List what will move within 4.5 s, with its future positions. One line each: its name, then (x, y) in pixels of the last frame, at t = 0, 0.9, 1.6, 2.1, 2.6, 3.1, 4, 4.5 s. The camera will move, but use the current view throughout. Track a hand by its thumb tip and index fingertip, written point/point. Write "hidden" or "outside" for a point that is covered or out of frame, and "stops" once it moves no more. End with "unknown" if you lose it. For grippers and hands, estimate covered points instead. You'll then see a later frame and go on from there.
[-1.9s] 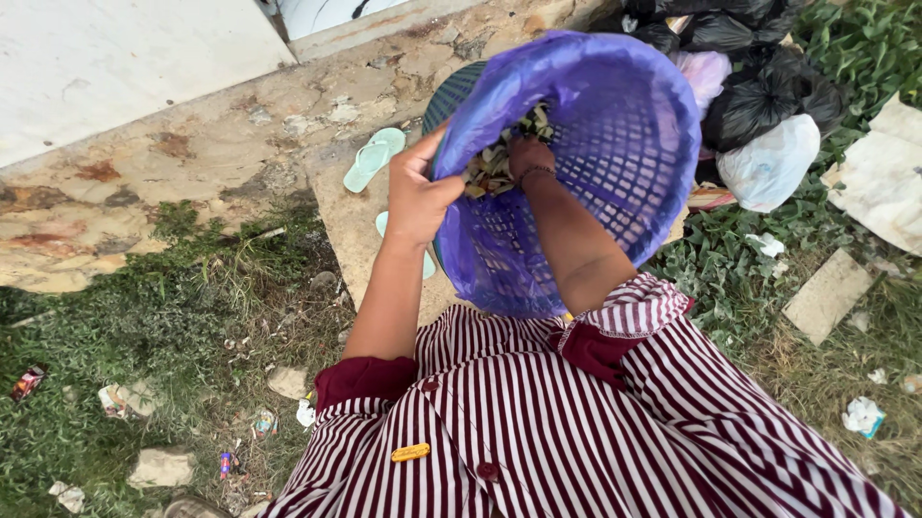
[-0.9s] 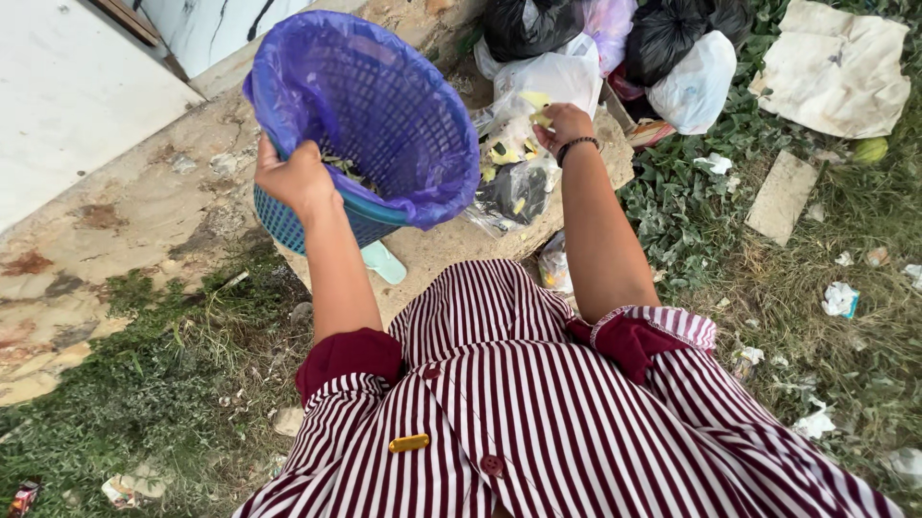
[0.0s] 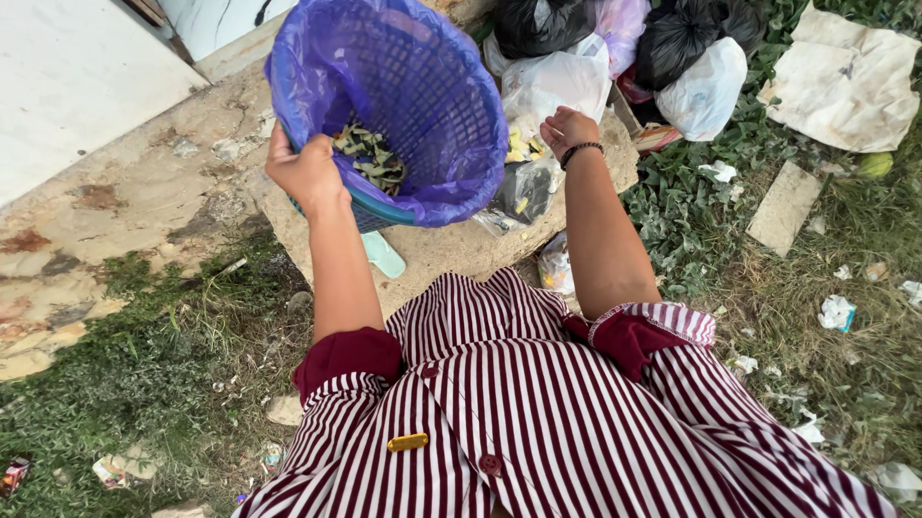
teal waste basket with purple liner: (386, 112) (477, 133) (483, 139) (490, 136) (494, 133) (489, 132) (382, 117) (366, 118)
handful of vegetable peels: hidden hidden hidden hidden hidden hidden (525, 105) (547, 116)
left hand: (325, 141)/(299, 99) (389, 143)/(380, 90) (403, 149)/(394, 88) (405, 147)/(398, 87) (408, 147)/(400, 84) (391, 148)/(381, 93) (326, 139)/(302, 100) (313, 142)/(280, 102)
right hand: (560, 114)/(557, 108) (452, 153)/(460, 119) (448, 144)/(464, 132) (454, 165)/(460, 145) (438, 171)/(436, 138) (451, 151)/(441, 131) (516, 118)/(517, 103) (543, 117)/(546, 116)

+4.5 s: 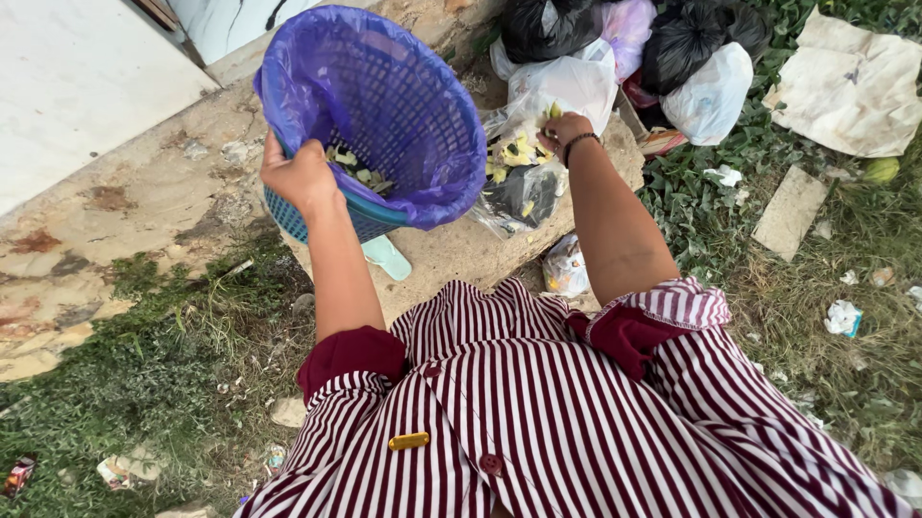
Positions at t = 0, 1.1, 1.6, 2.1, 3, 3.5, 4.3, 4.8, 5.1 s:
teal waste basket with purple liner: (370, 122) (374, 121) (393, 123) (452, 135) (498, 133) (498, 137) (463, 123) (420, 126) (393, 124)
handful of vegetable peels: hidden hidden hidden hidden hidden hidden (462, 133) (496, 122) (532, 107)
left hand: (318, 147)/(285, 107) (317, 150)/(290, 109) (332, 150)/(301, 104) (384, 150)/(364, 97) (408, 154)/(399, 92) (406, 157)/(395, 95) (384, 145)/(361, 92) (362, 147)/(336, 109) (340, 153)/(309, 116)
right hand: (547, 122)/(549, 121) (556, 111)/(553, 114) (544, 104)/(534, 95) (461, 165)/(449, 157) (460, 155)/(462, 135) (461, 146)/(461, 137) (467, 139)/(468, 135) (498, 125)/(493, 112) (530, 115)/(533, 107)

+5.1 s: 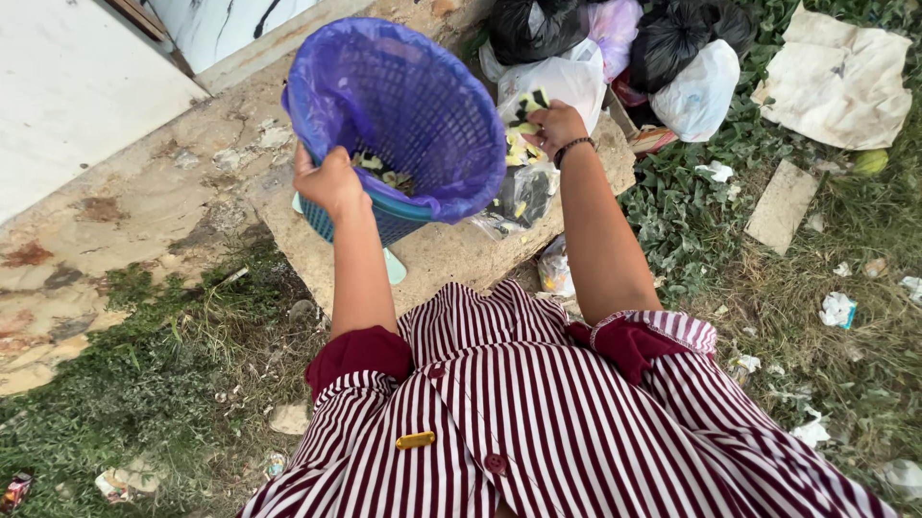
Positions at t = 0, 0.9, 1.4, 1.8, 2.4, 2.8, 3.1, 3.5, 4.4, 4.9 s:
teal waste basket with purple liner: (395, 127) (366, 132) (403, 131) (454, 144) (487, 148) (487, 150) (481, 149) (476, 147) (426, 126) (378, 132)
handful of vegetable peels: hidden hidden hidden hidden hidden hidden hidden hidden (468, 128) (538, 129)
left hand: (343, 156)/(312, 120) (316, 163)/(282, 130) (343, 155)/(314, 110) (380, 162)/(360, 107) (395, 177)/(387, 115) (392, 180)/(383, 116) (387, 180)/(377, 114) (383, 176)/(369, 114) (364, 153)/(338, 111) (332, 163)/(296, 125)
right hand: (529, 117)/(532, 109) (549, 127)/(546, 119) (495, 110)/(485, 107) (455, 171)/(451, 160) (431, 193)/(433, 145) (437, 179)/(431, 152) (433, 180)/(429, 159) (430, 180)/(429, 166) (467, 134)/(465, 124) (533, 124)/(538, 123)

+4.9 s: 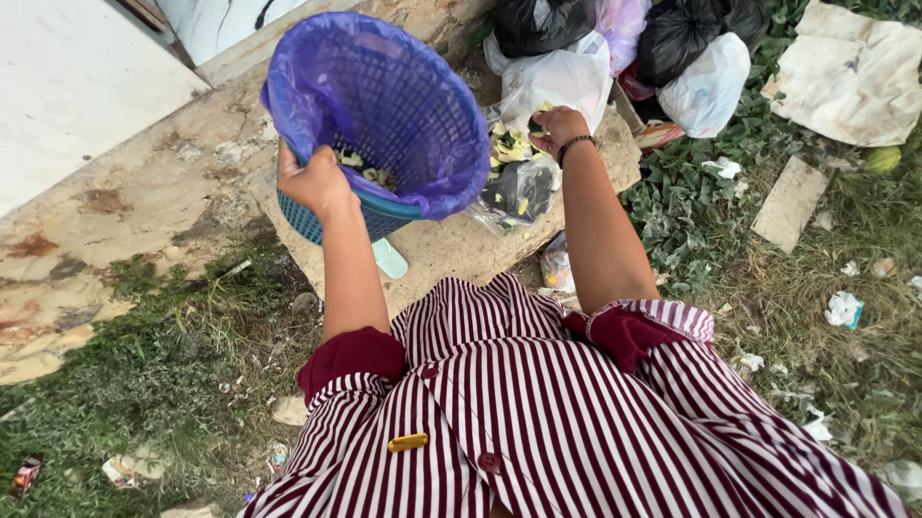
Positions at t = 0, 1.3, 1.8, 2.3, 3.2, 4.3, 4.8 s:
teal waste basket with purple liner: (376, 124) (408, 126) (468, 143) (495, 145) (494, 142) (417, 125) (377, 134)
handful of vegetable peels: hidden hidden hidden hidden hidden (477, 115) (529, 95)
left hand: (329, 155)/(293, 116) (350, 154)/(321, 109) (394, 166)/(378, 107) (406, 168)/(398, 103) (400, 167)/(391, 100) (357, 152)/(327, 113) (320, 161)/(290, 125)
right hand: (535, 114)/(540, 114) (476, 124)/(470, 121) (452, 174)/(449, 146) (457, 150)/(449, 130) (453, 152)/(453, 146) (469, 107)/(474, 103) (530, 82)/(534, 84)

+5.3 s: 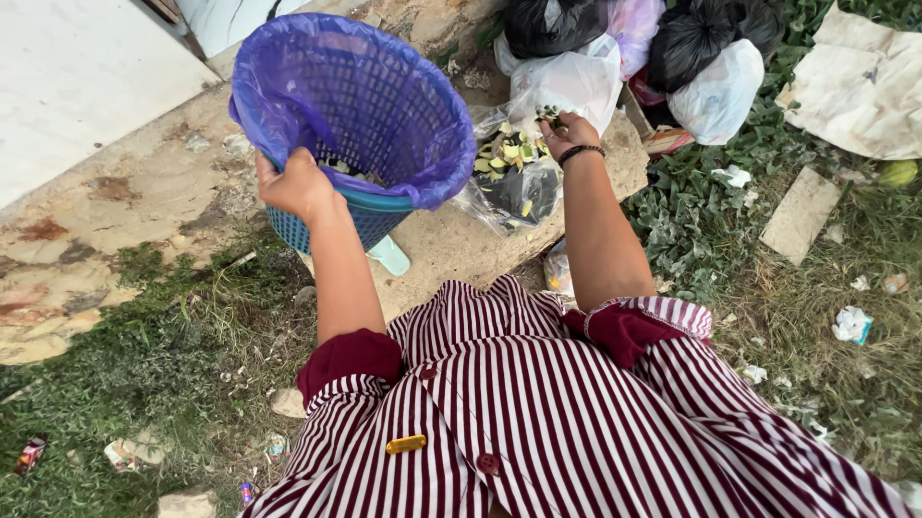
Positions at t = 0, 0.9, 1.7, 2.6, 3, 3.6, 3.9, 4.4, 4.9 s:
teal waste basket with purple liner: (354, 127) (375, 108) (387, 100) (411, 96) (423, 100) (456, 106) (454, 128) (459, 126) (465, 124)
clear plastic bag of scraps: (513, 176) (522, 169) (546, 174) (550, 177) (586, 167) (414, 150) stops
left hand: (305, 155)/(272, 122) (322, 147)/(292, 112) (328, 132)/(296, 88) (349, 134)/(320, 88) (360, 139)/(330, 94) (374, 131)/(355, 81) (363, 135)/(357, 80) (360, 132)/(358, 70) (357, 136)/(361, 72)
right hand: (564, 113)/(565, 110) (543, 143)/(548, 148) (579, 169)/(578, 175) (572, 179)/(577, 169) (592, 165)/(608, 144) (610, 115)/(606, 107) (495, 134)/(486, 128) (428, 142)/(429, 98) (402, 111)/(402, 87)

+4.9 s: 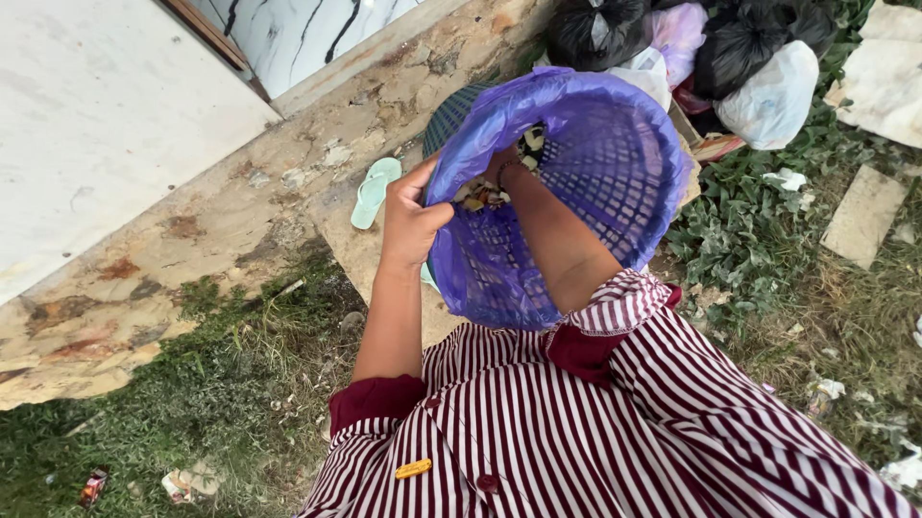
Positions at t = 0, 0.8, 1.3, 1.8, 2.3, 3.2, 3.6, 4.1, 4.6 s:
teal waste basket with purple liner: (555, 194) (445, 167) (455, 165) (506, 170) (562, 184) (584, 195) (589, 196) stops
left hand: (446, 208)/(452, 148) (429, 177)/(402, 138) (422, 183)/(392, 146) (449, 197)/(429, 145) (474, 204)/(471, 147) (484, 218)/(490, 161) stops
right hand: (464, 157)/(463, 133) (583, 133)/(578, 119) (587, 194)/(576, 179) (516, 176)/(503, 174) (490, 182)/(490, 163) (490, 171)/(488, 138) (501, 180)/(510, 139) (517, 191)/(506, 156) (497, 184)/(493, 147)

